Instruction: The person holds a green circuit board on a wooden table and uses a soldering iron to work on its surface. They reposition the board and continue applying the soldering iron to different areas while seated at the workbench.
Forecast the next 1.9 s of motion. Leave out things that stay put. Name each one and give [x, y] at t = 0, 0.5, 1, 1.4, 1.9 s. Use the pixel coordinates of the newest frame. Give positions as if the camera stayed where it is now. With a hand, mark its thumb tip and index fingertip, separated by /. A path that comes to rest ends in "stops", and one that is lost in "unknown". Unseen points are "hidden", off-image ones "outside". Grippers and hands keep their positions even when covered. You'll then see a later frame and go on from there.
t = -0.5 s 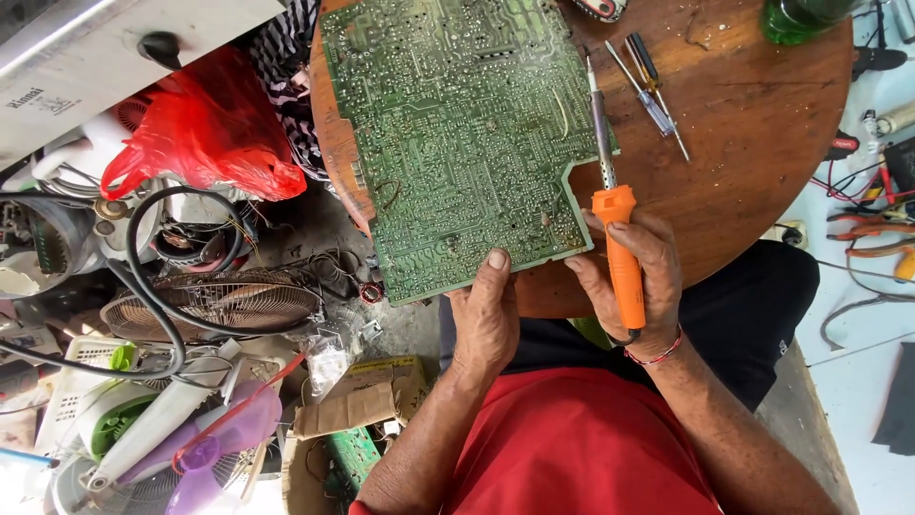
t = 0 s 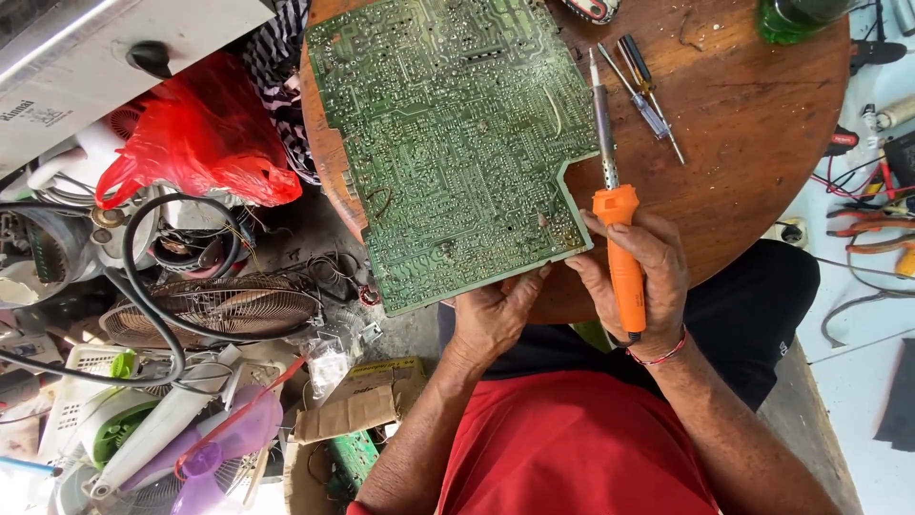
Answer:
orange-handled soldering iron: [616, 212] [618, 208] [625, 206] [658, 260] [660, 363]
left hand: [561, 267]/[540, 248] [549, 265]/[553, 259] [541, 304]/[534, 267] [520, 239]/[518, 232] [528, 240]/[518, 216]
right hand: [572, 261]/[612, 227] [575, 257]/[615, 224] [582, 252]/[618, 223] [644, 315]/[661, 282] [658, 409]/[682, 367]

